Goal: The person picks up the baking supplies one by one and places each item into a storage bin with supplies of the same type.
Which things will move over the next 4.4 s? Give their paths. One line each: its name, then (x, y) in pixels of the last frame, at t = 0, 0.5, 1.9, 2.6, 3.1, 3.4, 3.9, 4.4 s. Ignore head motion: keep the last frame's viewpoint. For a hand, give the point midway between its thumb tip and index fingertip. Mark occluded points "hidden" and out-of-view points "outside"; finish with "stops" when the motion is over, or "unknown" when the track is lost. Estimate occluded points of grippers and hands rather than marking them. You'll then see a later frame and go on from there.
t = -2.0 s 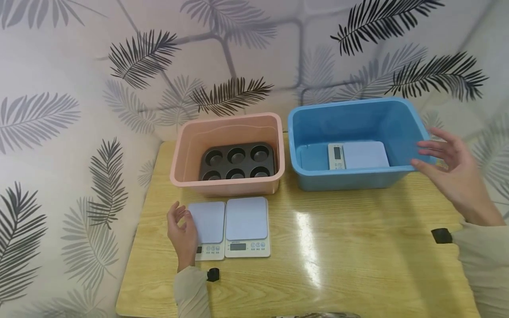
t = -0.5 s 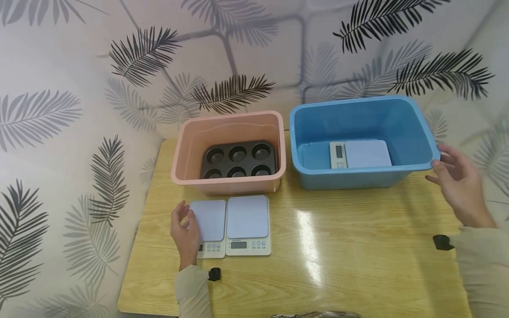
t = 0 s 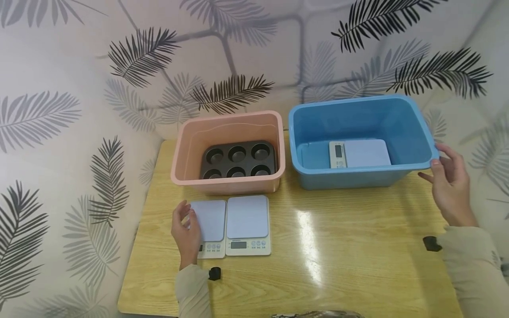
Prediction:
white digital kitchen scale: (208, 229) (208, 229) (205, 229) (205, 231) (206, 232) (204, 233) (198, 233) (209, 233)
left hand: (196, 202) (201, 201) (198, 216) (195, 219) (198, 224) (196, 223) (189, 223) (199, 220)

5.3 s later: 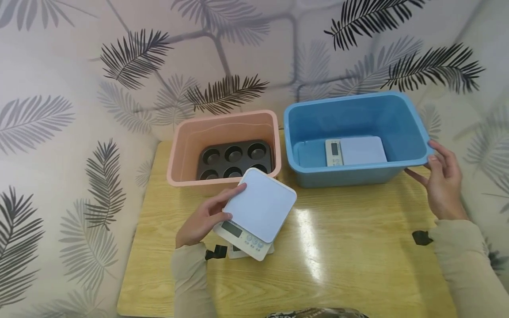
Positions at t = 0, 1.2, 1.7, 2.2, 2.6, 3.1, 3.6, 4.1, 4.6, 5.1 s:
white digital kitchen scale: (256, 214) (319, 147) (346, 133) (358, 131) (361, 145) (359, 149) stops
left hand: (241, 198) (304, 133) (333, 117) (349, 116) (355, 132) (366, 129) (365, 124) (354, 128) (341, 140) (326, 143)

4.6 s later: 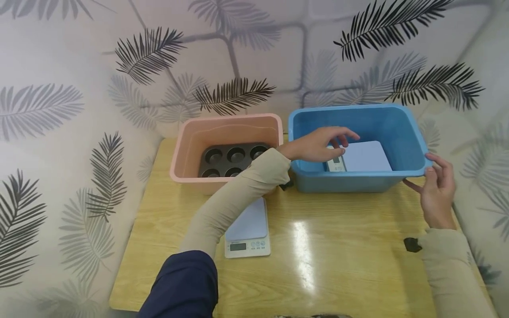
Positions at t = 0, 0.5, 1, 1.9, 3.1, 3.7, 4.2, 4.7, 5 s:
left hand: (345, 146) (331, 149) (317, 152) (290, 171) (252, 200) (239, 211) (234, 212) stops

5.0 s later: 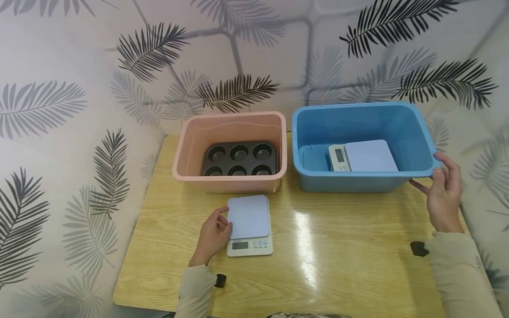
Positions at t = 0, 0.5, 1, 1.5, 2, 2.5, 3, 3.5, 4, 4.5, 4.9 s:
white digital kitchen scale: (250, 225) (249, 225) (247, 224) (247, 223) (249, 221) (249, 224) (254, 226) (260, 222) (274, 225) (287, 222) (298, 209)
left hand: (233, 211) (234, 217) (231, 215) (233, 210) (235, 210) (234, 210) (239, 210) (244, 205) (256, 205) (269, 200) (278, 187)

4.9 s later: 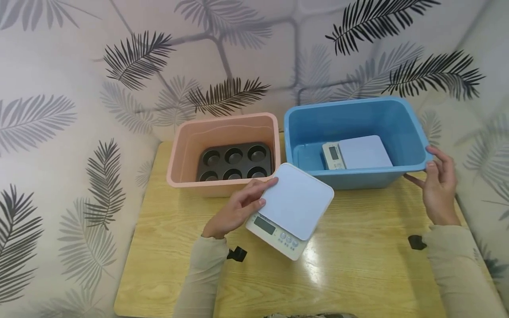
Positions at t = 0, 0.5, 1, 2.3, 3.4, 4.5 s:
white digital kitchen scale: (291, 210) (301, 192) (313, 170) (340, 139) (354, 132) (363, 150)
left hand: (271, 188) (279, 169) (292, 148) (322, 113) (344, 109) (369, 127)

